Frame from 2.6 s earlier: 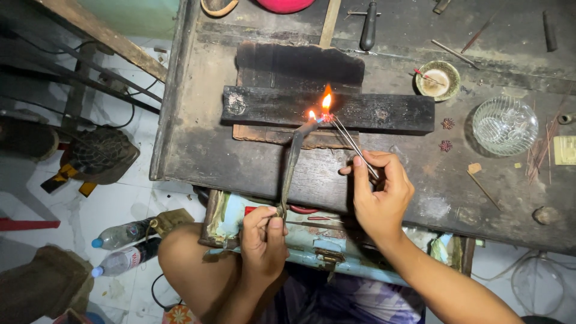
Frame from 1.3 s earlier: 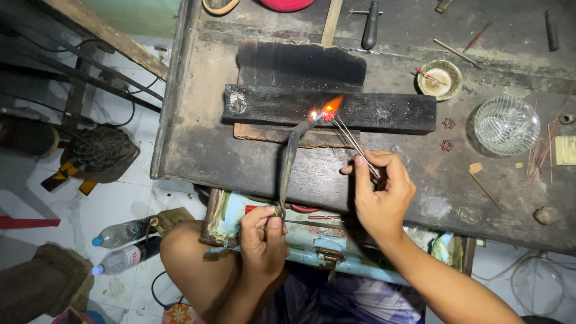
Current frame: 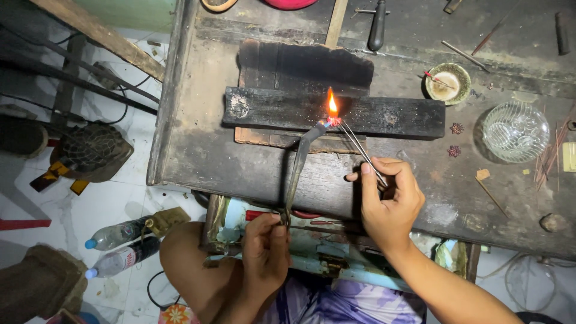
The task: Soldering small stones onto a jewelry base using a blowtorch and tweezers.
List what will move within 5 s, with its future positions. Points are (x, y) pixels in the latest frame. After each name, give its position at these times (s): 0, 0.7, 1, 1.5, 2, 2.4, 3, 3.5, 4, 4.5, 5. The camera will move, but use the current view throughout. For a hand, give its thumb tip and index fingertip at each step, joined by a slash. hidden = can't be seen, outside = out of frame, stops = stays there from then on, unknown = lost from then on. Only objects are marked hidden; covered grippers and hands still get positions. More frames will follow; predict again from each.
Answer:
metal blowtorch with bent nozzle: (293, 182) (293, 182) (291, 182) (46, 224) hidden hidden hidden hidden hidden hidden hidden
steel tweezers: (363, 153) (362, 153) (363, 153) (366, 159) (369, 163) (355, 203) (294, 125) (304, 103) (308, 106) (323, 149) (408, 224)
small flower-shaped jewelry piece: (334, 121) (334, 121) (334, 121) (334, 121) (334, 121) (334, 121) (334, 121) (334, 121) (337, 124) (359, 113) (370, 171)
left hand: (279, 231)/(277, 220) (279, 232)/(278, 221) (278, 231)/(277, 218) (53, 243)/(48, 226) (151, 85)/(155, 83) (161, 169)/(170, 162) (281, 128)/(293, 127) (291, 98)/(296, 103) (298, 98)/(302, 104) (321, 154)/(329, 153) (419, 241)/(406, 238)
right hand: (369, 165)/(373, 169) (369, 164)/(372, 169) (370, 165)/(374, 169) (373, 172)/(378, 176) (370, 178)/(382, 194) (358, 209)/(368, 228) (327, 220)/(329, 219) (329, 224)/(330, 227) (330, 224)/(333, 228) (346, 243)/(347, 243) (433, 243)/(430, 227)

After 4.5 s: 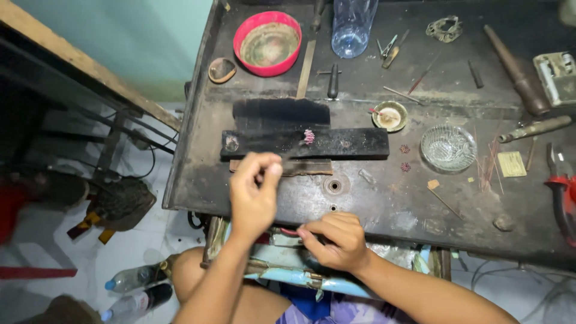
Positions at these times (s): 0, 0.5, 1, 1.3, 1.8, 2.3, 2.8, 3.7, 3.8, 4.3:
steel tweezers: (279, 160) (340, 208) (343, 210) (345, 211) (348, 217) (347, 221) (339, 224) (288, 179) (288, 180) (269, 137)
small flower-shaped jewelry piece: (309, 137) (322, 178) (325, 182) (325, 179) (327, 176) (336, 170) (339, 172) (317, 154) (319, 155) (299, 146)
left hand: (277, 164)/(283, 163) (348, 219)/(341, 219) (353, 224)/(345, 224) (353, 225)/(345, 226) (355, 229)/(347, 232) (347, 230)/(351, 231) (337, 230)/(344, 231) (280, 186)/(284, 191) (278, 186)/(283, 191) (259, 130)/(264, 137)
right hand: (300, 229)/(304, 231) (362, 222)/(366, 214) (369, 223)/(370, 217) (375, 231)/(373, 221) (376, 261)/(379, 230) (360, 278)/(374, 243) (338, 277)/(353, 252) (327, 242)/(337, 237) (327, 241)/(337, 235) (311, 244)/(322, 242)

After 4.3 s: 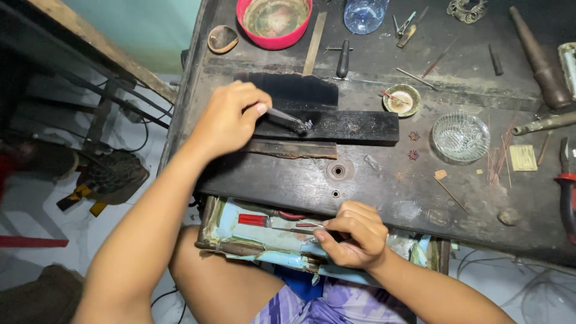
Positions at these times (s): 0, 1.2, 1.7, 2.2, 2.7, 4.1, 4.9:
steel tweezers: (275, 113) (281, 96) (283, 144) (284, 141) (276, 131) (281, 114) (275, 124)
left hand: (263, 106)/(268, 113) (259, 97)/(269, 97) (274, 146)/(279, 144) (275, 142)/(282, 139) (265, 130)/(271, 129) (269, 111)/(278, 112) (265, 123)/(272, 122)
right hand: (316, 230)/(327, 228) (306, 228)/(318, 226) (302, 226)/(308, 224) (300, 225)/(307, 223) (300, 221)/(307, 220) (297, 211)/(309, 211) (297, 210)/(304, 209)

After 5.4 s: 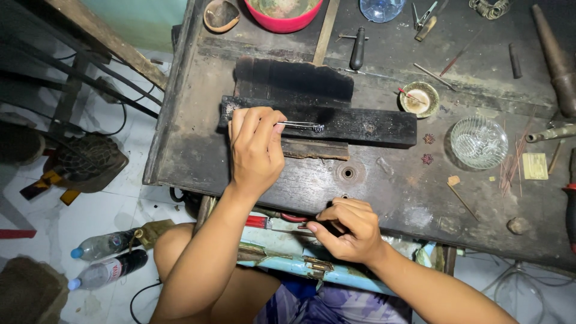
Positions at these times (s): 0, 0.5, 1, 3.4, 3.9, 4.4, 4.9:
steel tweezers: (289, 124) (291, 121) (290, 121) hidden (262, 121) (288, 169) (308, 201)
round ribbed glass dish: (478, 142) (478, 142) (478, 142) (477, 148) (393, 189) (348, 189) (342, 188)
right hand: (309, 221)/(316, 221) (308, 221)/(315, 221) (307, 221)/(315, 220) (440, 157)/(526, 130) (371, 215)/(423, 147) (329, 214)/(372, 154) (321, 212)/(365, 154)

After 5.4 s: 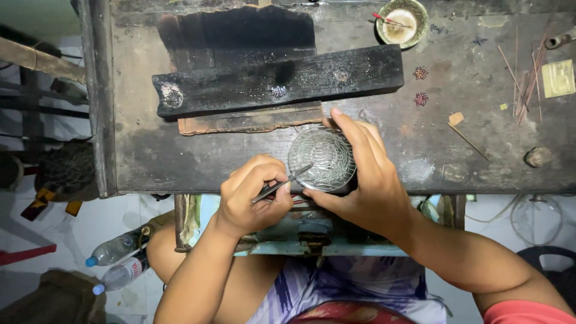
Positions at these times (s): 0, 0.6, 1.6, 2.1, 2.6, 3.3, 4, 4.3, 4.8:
steel tweezers: (282, 183) (285, 181) (256, 178) (213, 103) (236, 109) (236, 110) (237, 109) (237, 109) (236, 136)
round ribbed glass dish: (322, 159) (321, 160) (329, 158) (477, 68) (488, 65) stops
left hand: (286, 180)/(281, 180) (288, 178)/(285, 178) (267, 171)/(263, 170) (207, 101)/(210, 106) (231, 105)/(229, 103) (232, 104)/(230, 101) (232, 103)/(231, 103) (232, 103)/(231, 103) (253, 126)/(253, 127)
right hand: (304, 187)/(336, 115) (303, 186)/(335, 118) (314, 191)/(350, 106) (437, 78)/(570, 9) (449, 70)/(551, 20) (448, 68)/(546, 19) (446, 67)/(541, 17) (446, 67)/(541, 18) (475, 53)/(549, 19)

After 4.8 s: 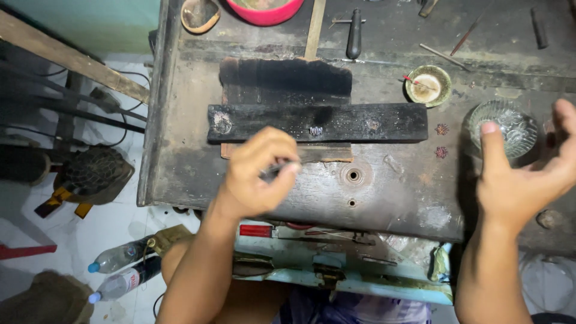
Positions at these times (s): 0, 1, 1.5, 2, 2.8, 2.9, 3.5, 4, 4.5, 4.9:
metal blowtorch with bent nozzle: hidden hidden (73, 288) (295, 229) (355, 259) (348, 255) (320, 258) (304, 243) (254, 243) (270, 228)
steel tweezers: (275, 167) (281, 188) (281, 188) (281, 188) (281, 188) (281, 188) (281, 188) (281, 188) (281, 188) (310, 200)
red lighter: (258, 230) (258, 230) (258, 230) (261, 230) (318, 198) (330, 184) (297, 193) hidden hidden hidden
left hand: (297, 162)/(297, 164) (120, 124)/(128, 124) outside/(152, 304) (256, 262)/(263, 254) (318, 206)/(328, 244) (327, 195)/(344, 226) (289, 201)/(309, 235) (278, 290)/(283, 267) (252, 281)/(243, 259) (267, 265)/(264, 252)
right hand: (491, 122)/(555, 105) (311, 300)/(311, 294) outside (292, 294)/(273, 289) (336, 320)/(361, 279) (331, 321)/(355, 278) (306, 317)/(331, 275) (290, 306)/(313, 253) (259, 254)/(263, 199) (291, 238)/(289, 220)

